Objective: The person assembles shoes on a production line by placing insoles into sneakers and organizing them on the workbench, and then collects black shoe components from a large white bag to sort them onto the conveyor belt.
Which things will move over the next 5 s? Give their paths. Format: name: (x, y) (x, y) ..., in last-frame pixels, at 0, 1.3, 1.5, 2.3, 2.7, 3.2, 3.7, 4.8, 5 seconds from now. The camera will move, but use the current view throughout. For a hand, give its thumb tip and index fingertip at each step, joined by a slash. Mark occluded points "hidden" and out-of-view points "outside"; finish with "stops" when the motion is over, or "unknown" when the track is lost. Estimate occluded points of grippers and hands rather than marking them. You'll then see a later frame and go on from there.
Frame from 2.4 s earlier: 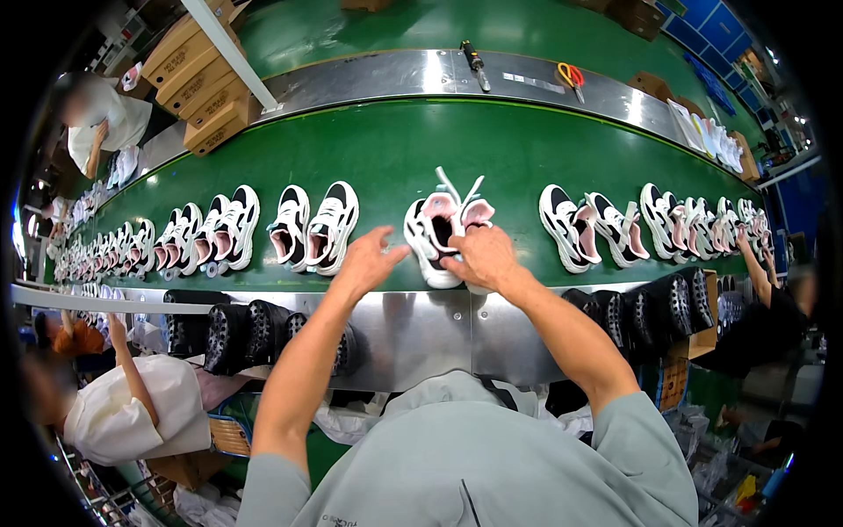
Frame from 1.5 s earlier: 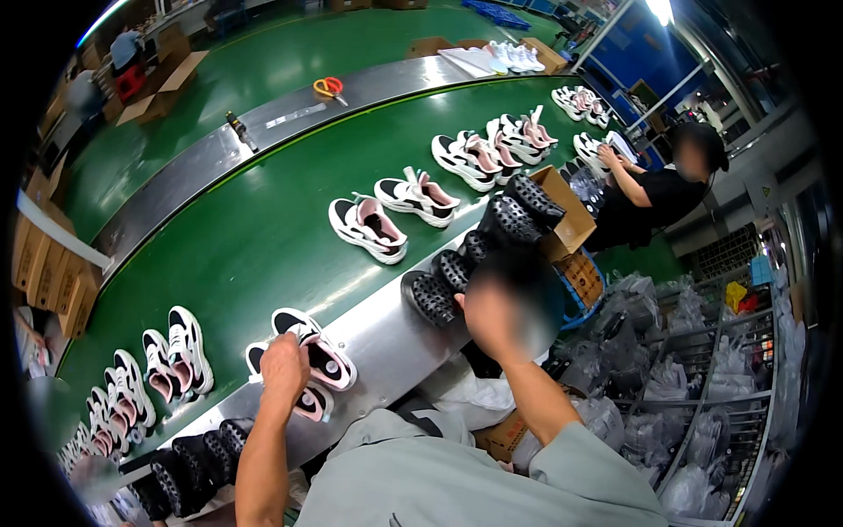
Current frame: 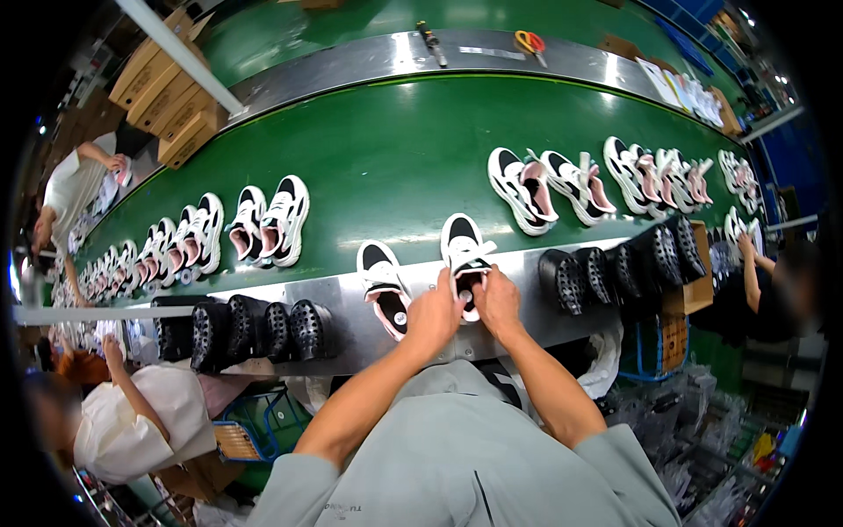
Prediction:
white and black sneaker: (383, 287) (383, 287) (383, 287) (417, 274) (422, 283) (418, 287) (380, 272) (298, 216) (298, 216)
white and black sneaker: (465, 261) (496, 278) (496, 278) (496, 278) (496, 278) (489, 274) (422, 275) (330, 206) (330, 206)
white and black sneaker: (520, 191) (520, 191) (520, 191) (520, 191) (520, 191) (520, 191) (520, 191) (420, 265) (414, 286)
white and black sneaker: (577, 186) (577, 186) (577, 186) (577, 186) (577, 186) (577, 186) (577, 186) (474, 270) (469, 283)
black perforated shoe insert: hidden (362, 329) (405, 366) (442, 299) hidden hidden hidden hidden hidden
left hand: (460, 304)/(444, 284) (373, 370)/(351, 349) (408, 321)/(407, 310) (447, 280)/(444, 279) (430, 293)/(420, 270) (423, 336)/(417, 301) (423, 324)/(418, 309) (470, 284)/(464, 251) (461, 286)/(452, 270)
right hand: (476, 282)/(488, 274) (368, 333)/(369, 328) (397, 350)/(393, 352) (452, 312)/(456, 295) (451, 302)/(457, 291) (495, 307)/(507, 289) (506, 264)/(511, 250) (456, 314)/(463, 303) (503, 314)/(518, 302)

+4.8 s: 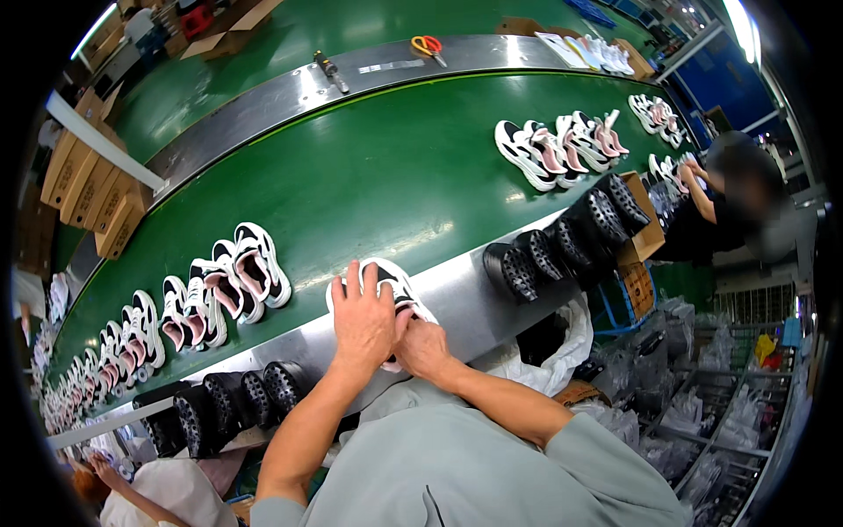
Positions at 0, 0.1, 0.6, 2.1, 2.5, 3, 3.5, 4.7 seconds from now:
white and black sneaker: (348, 306) (351, 327) (359, 329) (360, 327) (380, 315) (380, 315) (380, 315) (375, 322)
white and black sneaker: (399, 296) (399, 311) (417, 314) (428, 297) (430, 299) (435, 287) stops
black perforated shoe insert: hidden hidden hidden (261, 397) (261, 397) (263, 397) (380, 378) (390, 332)
left hand: (402, 310)/(385, 281) (394, 313)/(381, 300) (402, 311)/(391, 307) (389, 369)/(356, 342) (359, 367)/(348, 358) (286, 416)/(262, 417) (369, 363)/(350, 348) (382, 308)/(376, 308)
right hand: (399, 340)/(404, 327) (443, 328)/(454, 312) (542, 277)/(561, 269) (440, 308)/(452, 297) (453, 327)/(468, 315) (420, 362)/(436, 358) (385, 373)/(375, 366) (397, 338)/(403, 315)

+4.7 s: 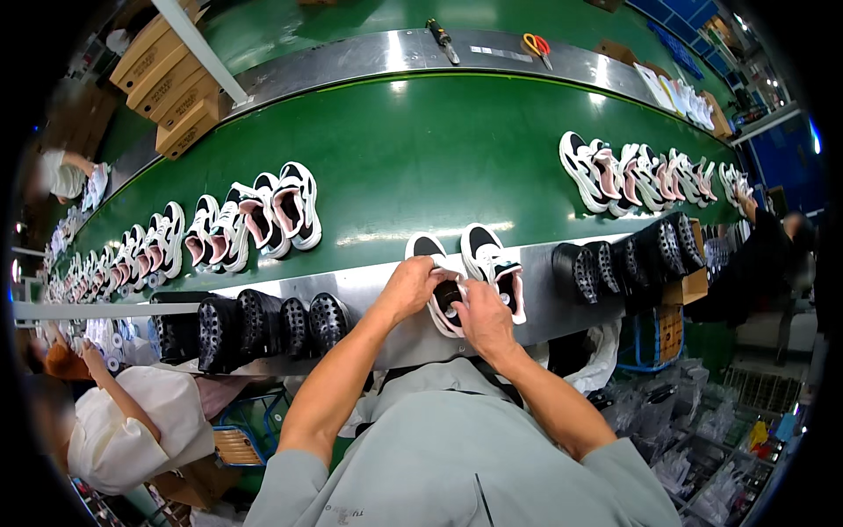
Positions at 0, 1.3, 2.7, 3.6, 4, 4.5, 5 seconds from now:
white and black sneaker: (439, 282) (437, 271) (449, 289) (437, 318) (431, 323) (434, 287) (427, 288)
left hand: (445, 272)/(438, 271) (423, 301)/(420, 274) (411, 318)/(417, 310) (410, 324)/(420, 293) (416, 325)/(429, 297) (410, 327)/(398, 306) (476, 285)/(467, 281)
right hand: (452, 306)/(465, 285) (446, 292)/(439, 280) (457, 300)/(453, 301) (448, 315)/(455, 319) (441, 323)/(452, 321) (513, 288)/(526, 279) (496, 293)/(490, 282)

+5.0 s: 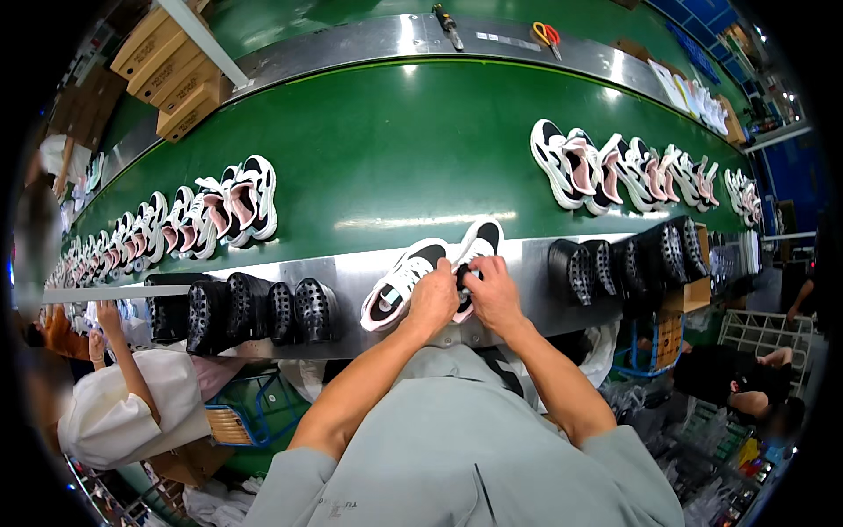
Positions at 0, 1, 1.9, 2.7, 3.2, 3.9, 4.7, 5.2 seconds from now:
white and black sneaker: (400, 285) (400, 285) (400, 285) (400, 285) (400, 261) (277, 194) (265, 199) (265, 199)
white and black sneaker: (476, 263) (457, 269) (456, 279) (459, 272) (439, 258) (323, 187) (308, 186) (308, 186)
white and black sneaker: (557, 165) (557, 165) (557, 165) (557, 165) (557, 165) (541, 167) (416, 268) (416, 263)
white and black sneaker: (593, 171) (593, 171) (593, 171) (593, 171) (593, 171) (577, 165) (468, 257) (484, 270)
left hand: (454, 280)/(445, 275) (455, 303)/(443, 302) (447, 294)/(440, 307) (450, 318)/(445, 303) (430, 325)/(440, 301) (337, 230)/(327, 204) (443, 277)/(429, 252) (454, 265)/(459, 264)
right hand: (474, 289)/(468, 277) (450, 302)/(457, 303) (464, 284)/(466, 291) (476, 297)/(480, 293) (456, 287)/(460, 276) (556, 220)/(560, 192) (459, 321)/(466, 292) (623, 281)/(642, 288)

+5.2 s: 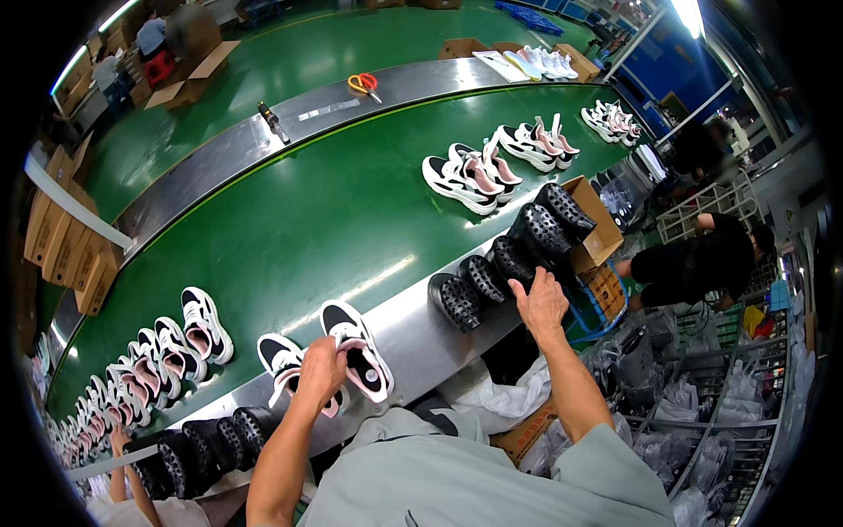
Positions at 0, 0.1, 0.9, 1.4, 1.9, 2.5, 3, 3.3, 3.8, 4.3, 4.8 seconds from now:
white and black sneaker: (292, 372) (292, 372) (292, 372) (292, 372) (323, 357) (329, 347) (329, 347) (330, 339) (323, 354) (323, 350) (329, 348)
white and black sneaker: (357, 349) (360, 351) (366, 335) (371, 333) (379, 332) (342, 347) stops
black perforated shoe insert: (514, 260) (516, 260) (377, 355) hidden hidden hidden hidden hidden hidden hidden hidden
black perforated shoe insert: hidden hidden (210, 444) (210, 444) (210, 444) (203, 428) (345, 408) (373, 389) (345, 367) (341, 361) hidden
left hand: (338, 352)/(343, 349) (342, 351)/(351, 345) (370, 350)/(369, 333) (377, 376)/(352, 352) (344, 405)/(336, 397) (226, 458)/(206, 459) (325, 385)/(317, 375) (327, 370)/(300, 347) (320, 355)/(321, 339) (329, 377)/(293, 335) (328, 377)/(309, 361)
right hand: (512, 281)/(537, 276) (515, 281)/(538, 277) (381, 368)/(391, 353) (396, 345)/(401, 335) (402, 354)/(417, 344) (330, 396)/(336, 385) (343, 429)/(351, 399) (382, 409)/(403, 392) (344, 383)/(350, 366) (346, 378)/(347, 343) (342, 373)/(353, 354)

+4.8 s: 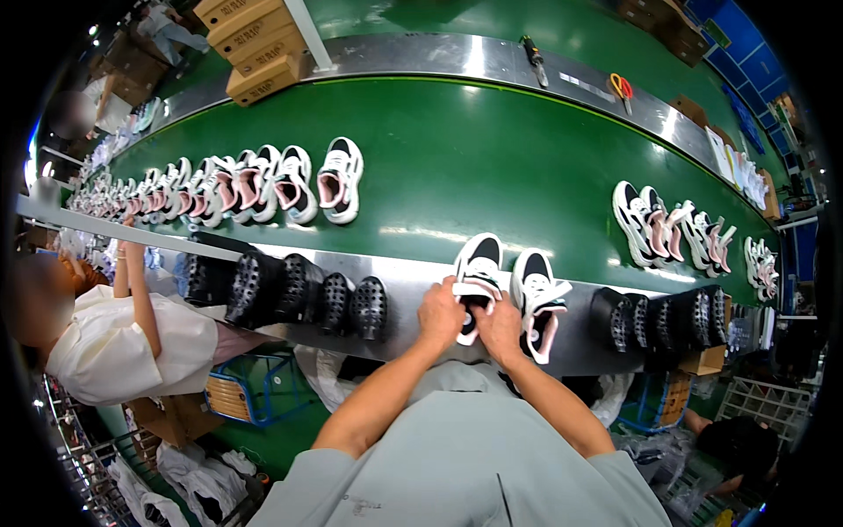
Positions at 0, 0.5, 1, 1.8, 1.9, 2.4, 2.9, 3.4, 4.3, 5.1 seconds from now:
white and black sneaker: (476, 281) (472, 280) (468, 286) (441, 297) (436, 300) (443, 311) (464, 308) (440, 304) (455, 263) (451, 281)
left hand: (459, 305)/(452, 279) (449, 302)/(446, 287) (447, 304)/(450, 298) (461, 338)/(458, 330) (452, 343)/(453, 336) (440, 349)/(438, 325) (422, 333)/(423, 299) (412, 297)/(446, 274) (432, 299)/(420, 278) (491, 335)/(481, 322)
right hand: (476, 310)/(495, 301) (474, 312)/(459, 297) (486, 307)/(485, 290) (482, 298)/(480, 305) (482, 297)/(476, 303) (482, 300)/(476, 307) (474, 339)/(480, 334) (447, 325)/(469, 327) (457, 306)/(470, 287) (505, 335)/(522, 328)

